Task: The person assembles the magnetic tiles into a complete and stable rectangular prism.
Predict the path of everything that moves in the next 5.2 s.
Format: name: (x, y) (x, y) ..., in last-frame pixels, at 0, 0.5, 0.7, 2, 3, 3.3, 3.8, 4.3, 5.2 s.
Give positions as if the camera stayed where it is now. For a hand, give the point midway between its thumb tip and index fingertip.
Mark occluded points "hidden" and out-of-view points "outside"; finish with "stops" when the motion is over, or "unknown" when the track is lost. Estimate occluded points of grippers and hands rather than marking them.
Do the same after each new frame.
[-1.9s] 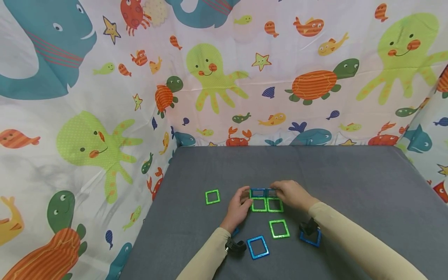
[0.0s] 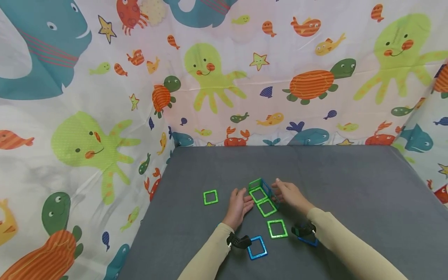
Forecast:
green square magnetic tile: (211, 198) (211, 198) (211, 198) (211, 198) (213, 196) (214, 195) (215, 196) (216, 194) (232, 185)
left hand: (242, 188) (248, 183) (250, 183) (253, 187) (225, 185) (221, 194) (220, 196) (221, 195) (237, 183)
right hand: (275, 182) (274, 194) (273, 197) (272, 199) stops

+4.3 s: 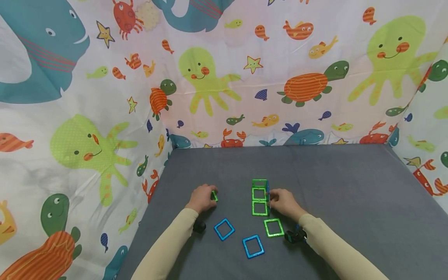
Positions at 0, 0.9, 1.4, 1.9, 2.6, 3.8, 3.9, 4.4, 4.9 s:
green square magnetic tile: (213, 196) (228, 187) (242, 187) (249, 190) (252, 192) stops
left hand: (218, 197) (233, 185) (246, 184) (252, 187) (254, 188) (255, 188) (255, 189) (247, 188) (233, 210)

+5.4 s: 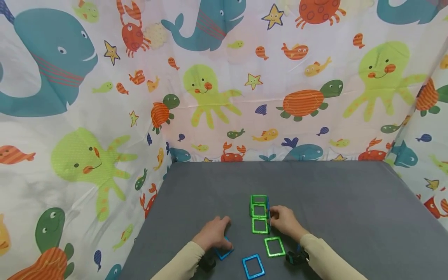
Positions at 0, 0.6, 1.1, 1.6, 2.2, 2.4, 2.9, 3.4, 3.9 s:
blue square magnetic tile: (224, 249) (225, 249) (225, 249) (226, 247) (230, 235) (230, 228) (238, 208) (257, 200) (263, 202)
left hand: (233, 234) (235, 237) (235, 238) (235, 241) (234, 235) (233, 228) (241, 207) (262, 197) (270, 197)

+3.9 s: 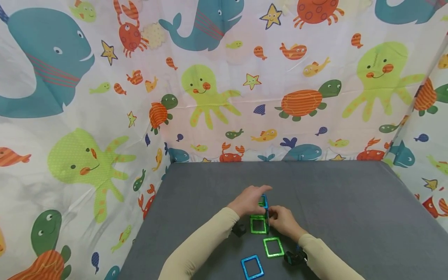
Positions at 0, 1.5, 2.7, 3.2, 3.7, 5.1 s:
left hand: (269, 197) (268, 199) (268, 199) (267, 199) (267, 199) (262, 264)

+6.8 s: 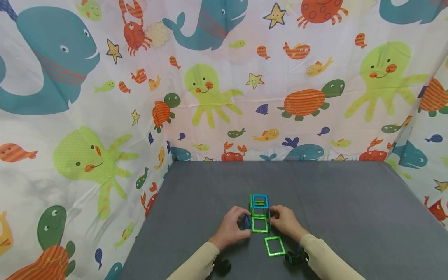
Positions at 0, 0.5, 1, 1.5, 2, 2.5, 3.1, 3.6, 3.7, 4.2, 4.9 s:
left hand: (252, 221) (252, 219) (253, 219) (254, 218) (254, 218) (260, 203) (269, 203) (268, 203) (268, 203) (257, 195) (252, 201)

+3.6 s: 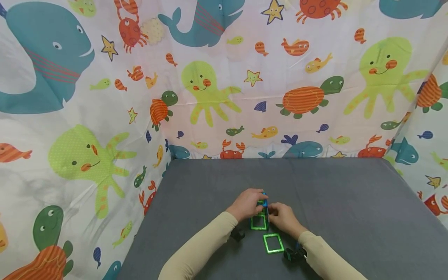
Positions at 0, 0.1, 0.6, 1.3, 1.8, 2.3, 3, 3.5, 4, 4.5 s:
left hand: (267, 201) (267, 201) (256, 193) (250, 199) (251, 197) (251, 197) (251, 198) (266, 209) (283, 255) (279, 254)

